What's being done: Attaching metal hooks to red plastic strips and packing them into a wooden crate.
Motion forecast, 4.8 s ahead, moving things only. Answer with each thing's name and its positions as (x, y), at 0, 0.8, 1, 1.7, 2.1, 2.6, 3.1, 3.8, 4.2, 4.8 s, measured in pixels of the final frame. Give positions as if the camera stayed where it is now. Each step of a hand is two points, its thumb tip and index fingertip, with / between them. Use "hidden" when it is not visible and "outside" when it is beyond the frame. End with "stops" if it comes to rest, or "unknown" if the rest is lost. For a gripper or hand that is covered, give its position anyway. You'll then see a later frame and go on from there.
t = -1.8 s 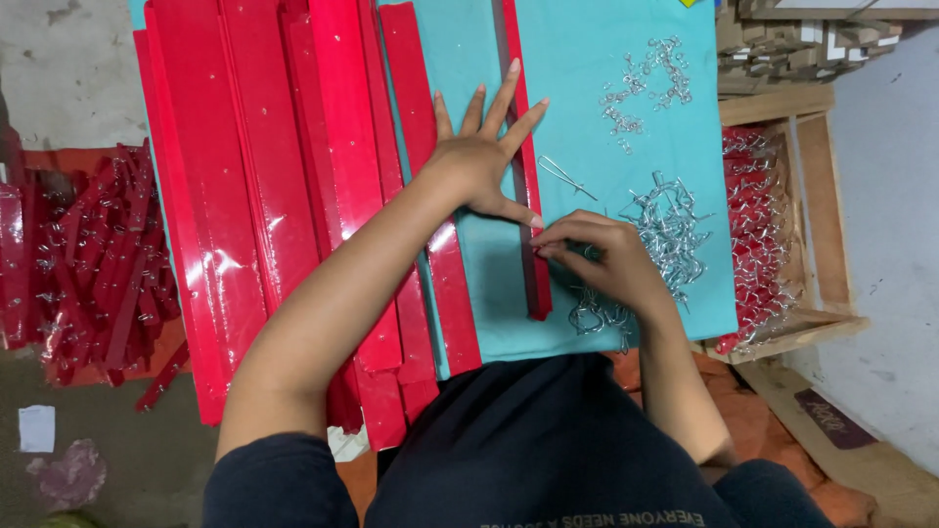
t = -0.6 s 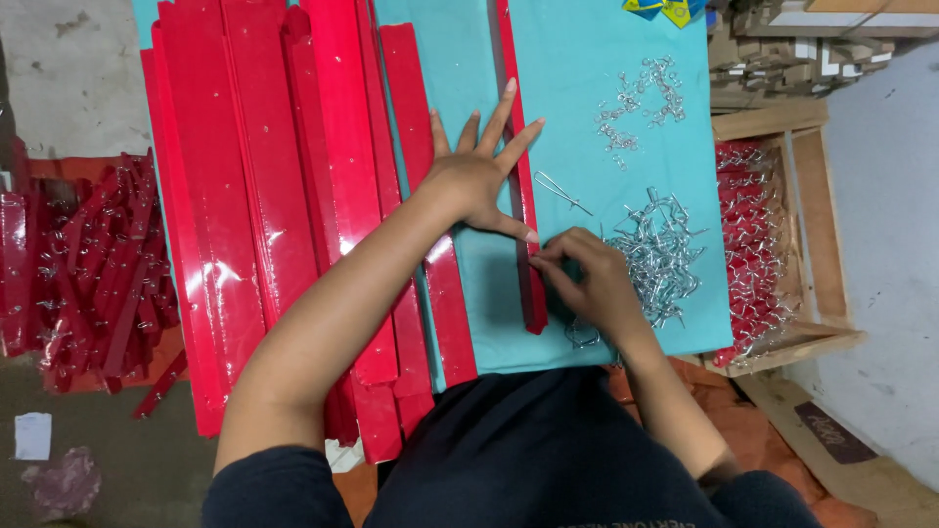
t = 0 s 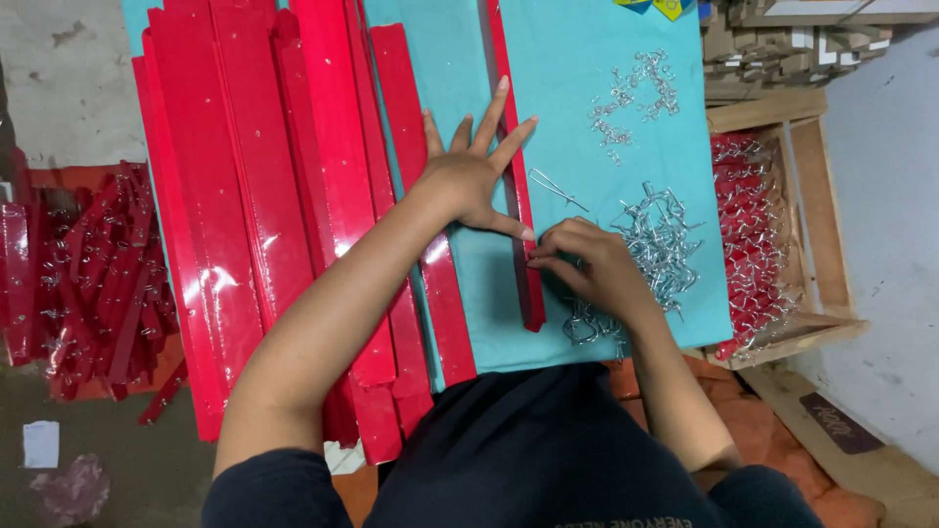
red plastic strip: (514, 153) (514, 151) (512, 152) (509, 154) (510, 157) (507, 159) (512, 161) (513, 160) (515, 162) (490, 152)
small metal screw eye: (530, 260) (526, 256) (526, 255) (525, 257) (526, 258) (525, 257) (524, 258) (529, 257) (526, 256) (478, 266)
left hand: (523, 242)/(534, 120) (523, 242)/(534, 120) (525, 246)/(532, 120) (523, 246)/(531, 121) (520, 243)/(532, 121) (524, 244)/(531, 122) (521, 240)/(531, 122) (525, 245)/(530, 125) (525, 244)/(529, 125) (483, 248)/(496, 122)
right hand: (532, 264)/(540, 263) (525, 261)/(548, 268) (527, 257)/(535, 266) (522, 260)/(538, 272) (522, 262)/(544, 264) (532, 267)/(525, 257) (522, 262)/(534, 265) (529, 252)/(541, 274) (534, 262)/(528, 263) (646, 200)/(651, 193)

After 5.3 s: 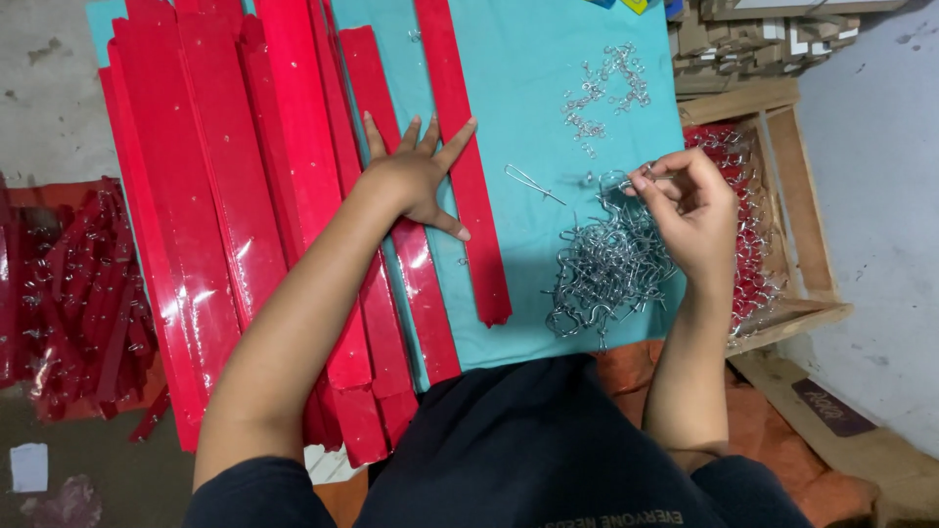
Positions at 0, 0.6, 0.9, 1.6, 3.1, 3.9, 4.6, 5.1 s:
metal hook: (640, 176) (622, 183) (600, 192) (583, 194) (541, 202) (518, 283) (518, 291) (500, 302)
metal hook: (610, 188) (573, 196) (551, 198) (542, 190) (534, 205) (465, 62) (468, 68) (471, 71)
left hand: (467, 246)/(472, 121) (494, 198)/(475, 109) (559, 225)/(565, 201) (562, 208)/(556, 227) (540, 230)/(539, 262) (476, 75)/(502, 105) (478, 81)/(502, 111) (482, 84)/(503, 112)
right hand: (636, 181)/(652, 171) (619, 193)/(636, 181) (591, 198)/(616, 188) (591, 187)/(596, 161) (542, 193)/(547, 199) (516, 277)/(530, 288) (517, 278)/(521, 295) (502, 284)/(514, 298)

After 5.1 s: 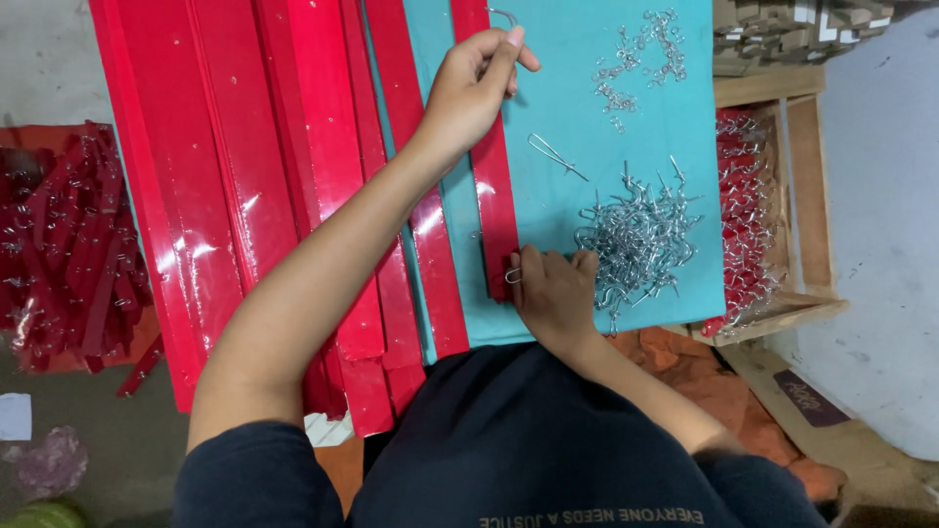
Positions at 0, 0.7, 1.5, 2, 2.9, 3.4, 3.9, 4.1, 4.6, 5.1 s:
red plastic strip: (489, 138) (489, 138) (479, 123) stops
metal hook: (506, 18) (548, 96) (521, 176) (495, 180) (504, 187) stops
metal hook: hidden hidden hidden hidden (678, 174) (681, 117) (541, 69) (544, 49) (505, 89) (504, 91)
left hand: (517, 34)/(535, 69) (549, 107)/(560, 80) (489, 52)/(482, 33) (490, 51)/(486, 35) (489, 47)/(489, 33) (500, 54)/(510, 60) (531, 57)/(524, 102) (518, 39)/(509, 80) (469, 44)/(456, 49) (464, 119)/(454, 111)
right hand: (517, 256)/(527, 271) (549, 82)/(551, 128) (521, 151)/(539, 177) (499, 155)/(515, 180) (683, 186)/(712, 182) (685, 133)/(683, 132) (557, 71)/(568, 67) (525, 79)/(555, 41) (494, 47)/(514, 106) (497, 55)/(504, 112)

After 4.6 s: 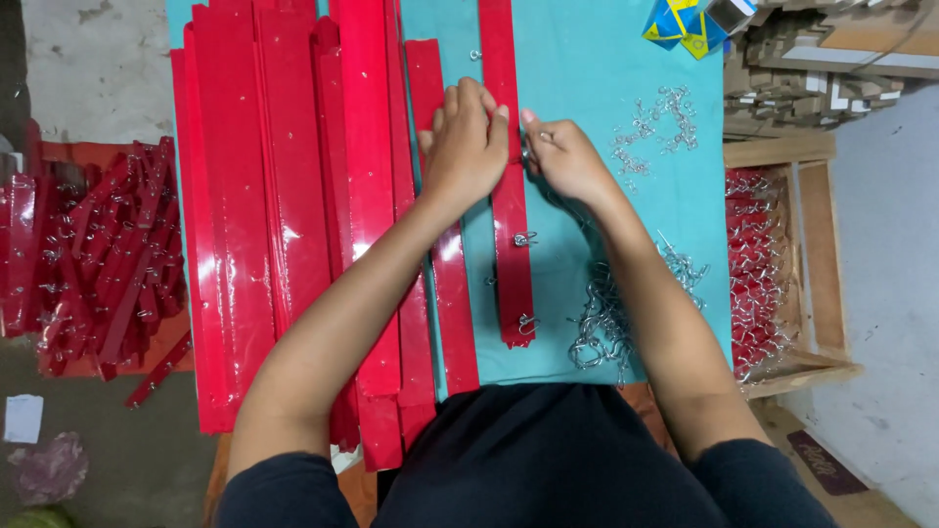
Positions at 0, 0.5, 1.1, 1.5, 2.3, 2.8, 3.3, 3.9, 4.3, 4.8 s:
metal hook: (531, 150) (529, 148) (526, 150) (510, 153) stops
metal hook: hidden hidden hidden hidden (638, 232) (582, 189) (551, 126) (526, 75) (522, 74) (504, 70)
left hand: (501, 111)/(489, 114) (490, 171)/(481, 163) (481, 170)/(483, 165) (482, 169)/(484, 167) (496, 166)/(477, 129) (555, 155)/(555, 145) (539, 110)/(549, 135) (520, 150)/(506, 167) stops
right hand: (523, 113)/(538, 164) (524, 117)/(528, 166) (523, 120)/(535, 166) (512, 125)/(520, 168) (634, 248)/(641, 244) (582, 198)/(582, 163) (530, 141)/(542, 111) (521, 41)/(535, 84) (521, 37)/(533, 86) (506, 45)/(523, 82)

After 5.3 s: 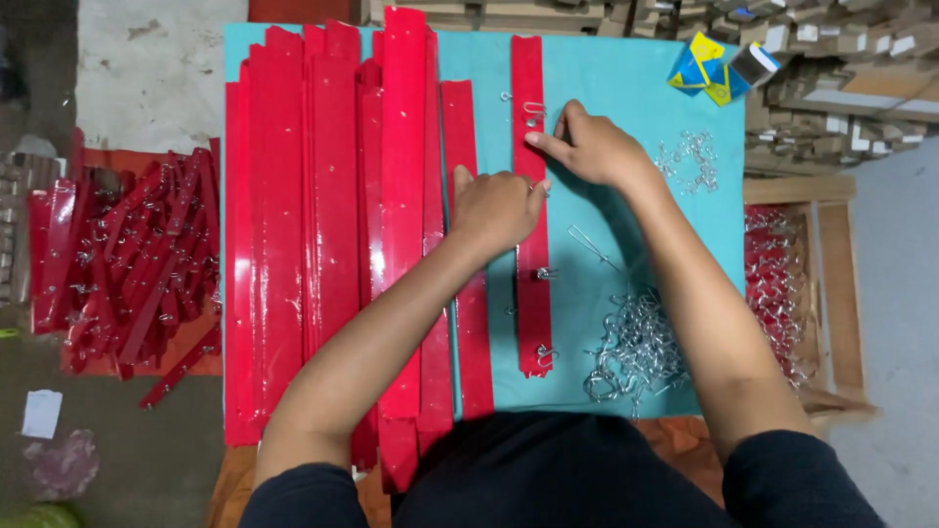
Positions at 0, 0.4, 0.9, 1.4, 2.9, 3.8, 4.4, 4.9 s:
red plastic strip: (531, 208) (535, 205) (541, 206) (532, 207) (531, 207) (530, 206) (538, 196) (552, 185)
metal hook: (534, 111) (534, 111) (534, 111) (534, 111) (534, 111) (534, 111) (551, 96) (567, 93)
metal hook: hidden hidden (639, 227) (600, 149) (553, 36) (538, 40) (552, 11) outside
left hand: (545, 188)/(527, 202) (547, 189)/(526, 186) (570, 186)/(557, 157) (579, 169)/(571, 192) (550, 230)/(528, 149) (545, 230)/(529, 142) (569, 182)/(522, 110) (574, 178)/(553, 109)
right hand: (531, 136)/(562, 140) (662, 276)/(671, 262) (640, 242)/(645, 234) (609, 154)/(606, 168) (553, 14)/(563, 61) (542, 28)/(538, 34) (547, 7)/(560, 3) outside

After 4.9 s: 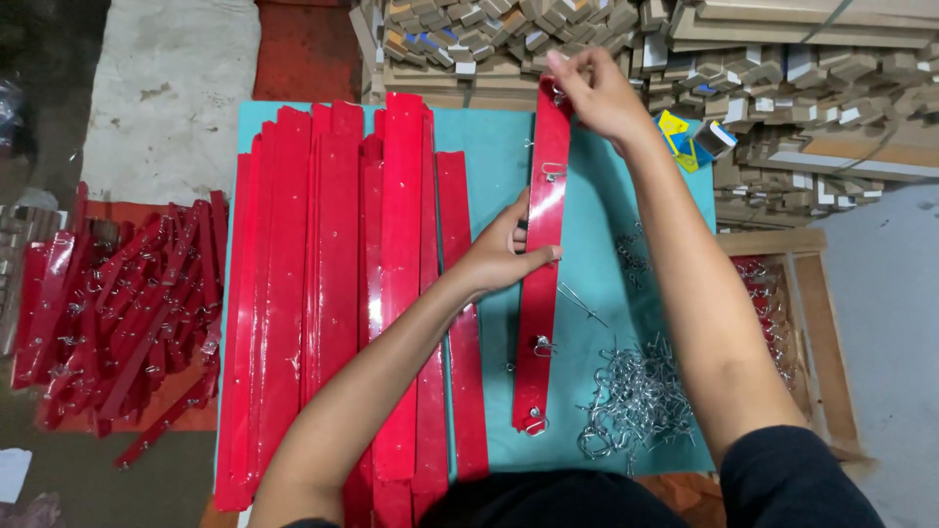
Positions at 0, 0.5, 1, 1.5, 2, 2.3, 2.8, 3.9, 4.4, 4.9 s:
red plastic strip: (543, 252) (537, 240) (527, 216) (534, 222) (518, 219) (527, 218) (521, 211) (679, 375) (873, 494) (814, 475)
small metal screw eye: (511, 367) (505, 357) (499, 340) (501, 345) (495, 335) (498, 334) hidden (556, 454) (716, 501) hidden
metal hook: (534, 421) (532, 410) (528, 388) (527, 394) (525, 378) (524, 378) (519, 374) (558, 525) outside (737, 476)
metal hook: (543, 346) (539, 336) (534, 318) (529, 319) (525, 306) (526, 308) (518, 305) (616, 439) (790, 519) (790, 473)
metal hook: hidden hidden (541, 221) (538, 219) (534, 216) (537, 218) (520, 217) (687, 360) (889, 488) (839, 470)
metal hook: (553, 172) (544, 153) (535, 133) (545, 141) (522, 131) (533, 131) (524, 125) (759, 294) outside (881, 469)
metal hook: (559, 92) (558, 77) (537, 54) (553, 54) (547, 46) (544, 41) (538, 33) hidden hidden (904, 468)
left hand: (563, 248)/(541, 184) (555, 242)/(522, 178) (547, 219)/(506, 161) (555, 226)/(518, 168) (534, 207)/(494, 152) (542, 210)/(505, 152) (524, 204)/(498, 155) (624, 375)/(675, 317) (830, 521)/(855, 474) (793, 479)/(790, 468)
right hand: (550, 58)/(567, 74) (532, 154)/(554, 152) (535, 301)/(532, 277) (520, 317)/(535, 286) (528, 392)/(524, 338) (515, 396)/(528, 360) (516, 398)/(530, 350) (640, 518)/(634, 504) outside/(796, 526) (805, 482)/(779, 478)

